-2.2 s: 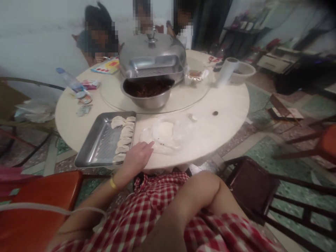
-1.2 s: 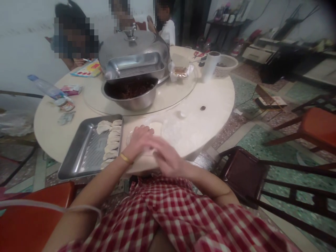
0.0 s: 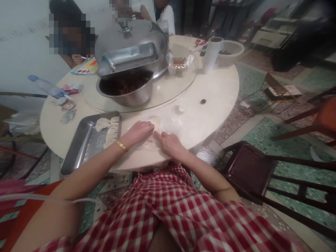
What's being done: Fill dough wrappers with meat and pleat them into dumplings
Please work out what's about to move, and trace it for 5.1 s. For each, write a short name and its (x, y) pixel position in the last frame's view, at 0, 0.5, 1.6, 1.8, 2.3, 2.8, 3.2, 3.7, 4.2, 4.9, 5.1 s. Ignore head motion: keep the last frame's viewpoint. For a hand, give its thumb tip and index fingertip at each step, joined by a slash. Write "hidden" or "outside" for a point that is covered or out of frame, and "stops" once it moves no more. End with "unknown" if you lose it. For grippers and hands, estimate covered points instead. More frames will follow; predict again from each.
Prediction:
round dough wrapper: (155, 124) (155, 124) (155, 124) (155, 124) (155, 124) (155, 124) (155, 124) (155, 124) (153, 126) (151, 124) (149, 121)
thin clear plastic bag: (158, 133) (158, 134) (154, 134) (154, 132) (153, 135) (152, 134) (152, 134) (153, 134) (153, 134) (152, 135) (150, 136)
left hand: (152, 131)/(150, 133) (151, 130)/(149, 132) (150, 122)/(150, 120) (150, 121)/(151, 121) (144, 135)/(145, 133) (144, 133)/(143, 135) (147, 141)/(148, 141) (151, 137)/(151, 138) (149, 127)/(148, 131) (149, 121)/(148, 123) (146, 116)/(146, 117)
right hand: (162, 141)/(156, 135) (161, 140)/(159, 141) (162, 125)/(158, 125) (163, 125)/(159, 124) (163, 126)/(163, 126) (148, 141)/(147, 148) (148, 139)/(152, 143) (150, 141)/(151, 145) (148, 139)/(151, 143) (148, 138)/(149, 141) (147, 137)/(148, 140)

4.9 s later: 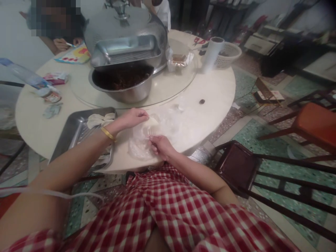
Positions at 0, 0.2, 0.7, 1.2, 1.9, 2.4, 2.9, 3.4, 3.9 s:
round dough wrapper: (151, 122) (148, 119) (137, 98) (125, 116) (23, 189) (114, 137) (127, 122) (146, 131) (124, 120)
thin clear plastic bag: (153, 134) (151, 135) (146, 130) (141, 148) (141, 148) (141, 148) (162, 135) (174, 127) (164, 129)
left hand: (149, 119)/(148, 121) (146, 114)/(145, 115) (134, 88)/(132, 91) (132, 101)/(133, 104) unknown
right hand: (147, 136)/(149, 140) (146, 136)/(148, 139) (146, 139)/(144, 139) (150, 123)/(149, 124) (104, 136)/(114, 133) (138, 119)/(139, 121) (156, 75)/(154, 76) (178, 66)/(180, 58) (176, 101)/(177, 88)

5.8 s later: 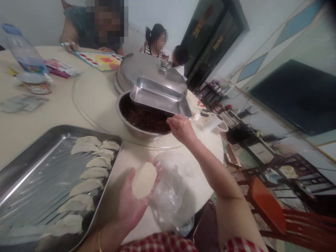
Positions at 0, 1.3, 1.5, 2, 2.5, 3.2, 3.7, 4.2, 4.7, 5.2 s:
long metal spoon: hidden hidden hidden (163, 121) (170, 166) (156, 196) (180, 184) (168, 192) (177, 195) (168, 205)
scoop of meat filling: hidden hidden hidden (149, 120) (148, 169) (142, 178) (147, 174) (148, 176) stops
left hand: (139, 170)/(148, 161) (141, 174)/(150, 164) (140, 174)/(151, 164) (137, 168)/(149, 159) (132, 165)/(148, 159) (131, 165)/(150, 159) (133, 165)/(152, 159) (137, 165)/(156, 161) (137, 164)/(156, 161) (142, 165)/(160, 163)
right hand: (167, 120)/(166, 125) (162, 121)/(162, 126) (164, 119)/(161, 124) (179, 117)/(177, 118) (197, 166)/(190, 166) (179, 217)/(167, 217) (213, 201)/(204, 198) (195, 204)/(186, 203) (213, 214)/(201, 220) (198, 225)/(181, 225)

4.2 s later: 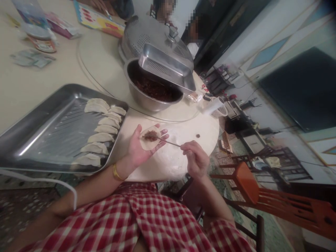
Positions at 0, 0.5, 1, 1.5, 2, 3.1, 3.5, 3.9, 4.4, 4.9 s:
long metal spoon: (168, 142) (176, 141) (168, 146) (167, 138) (165, 136) (159, 137) (162, 137) (165, 135) (171, 138) (170, 137)
left hand: (142, 125)/(159, 125) (142, 124)/(158, 125) (146, 126)/(161, 128) (143, 125)/(157, 124) (142, 125)/(158, 125) (151, 132)/(154, 123) (147, 129)/(152, 122) (149, 135)/(152, 123) (148, 134)/(150, 120) (145, 129)/(153, 122)
right hand: (188, 151)/(181, 149) (201, 154)/(191, 154) (189, 158)/(177, 157) (192, 142)/(186, 141) (185, 146)/(179, 144) (178, 150)/(171, 147) (181, 149)/(174, 146) (185, 149)/(178, 146) (193, 153)/(186, 150) (193, 153)/(186, 150)

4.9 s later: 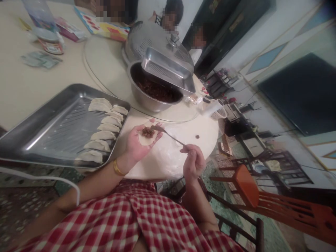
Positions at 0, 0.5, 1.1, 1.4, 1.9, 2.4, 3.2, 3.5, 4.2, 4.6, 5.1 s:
round dough wrapper: (148, 134) (148, 133) (148, 135) (150, 135) (160, 144) (160, 145) (159, 146) (160, 153) (159, 153) (161, 150) (164, 162)
long metal spoon: (171, 136) (183, 107) hidden hidden hidden hidden hidden hidden hidden hidden hidden
scoop of meat filling: (148, 132) (150, 133) (149, 134) (151, 134) (161, 142) (161, 143) (164, 150) (165, 153) (162, 152) (164, 150) (168, 162)
left hand: (146, 127)/(154, 121) (139, 121)/(154, 120) (141, 123)/(155, 122) (142, 124)/(157, 123) (154, 127)/(168, 130) (153, 128)/(168, 130) (155, 133)/(174, 137) (154, 136)/(173, 140) (154, 136)/(168, 140) (155, 134)/(169, 138) (161, 136)/(182, 145)
right hand: (192, 151)/(186, 148) (200, 121)/(194, 118) (177, 92)/(175, 96) (200, 109)/(194, 108) (189, 139)/(185, 138) (170, 153)/(170, 139) (149, 177)/(148, 154) (158, 165)/(156, 148) (188, 136)/(182, 136) (188, 137)/(185, 137) (177, 166)/(158, 155)

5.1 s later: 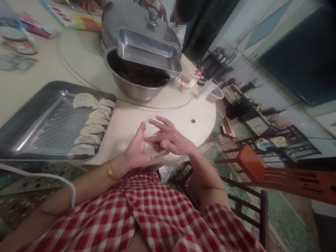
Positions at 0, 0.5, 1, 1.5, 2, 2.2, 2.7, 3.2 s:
round dough wrapper: (153, 146) (149, 142) (149, 140) (151, 144) stops
scoop of meat filling: (158, 146) (151, 142) (151, 139) (153, 144) (152, 144) (153, 145) (150, 141) (152, 143)
left hand: (147, 122)/(170, 128) (137, 120)/(162, 128) (135, 119)/(160, 126) (140, 121)/(163, 126) (142, 123)/(161, 127) (144, 124)/(164, 130) (141, 127)/(157, 129) (145, 125)/(157, 128)
right hand: (162, 146)/(146, 140) (171, 138)/(158, 131) (165, 141)/(157, 128) (170, 132)/(160, 133) (170, 128)/(162, 120) (170, 127)/(161, 120) (170, 123)/(160, 118) (148, 132)/(144, 132)

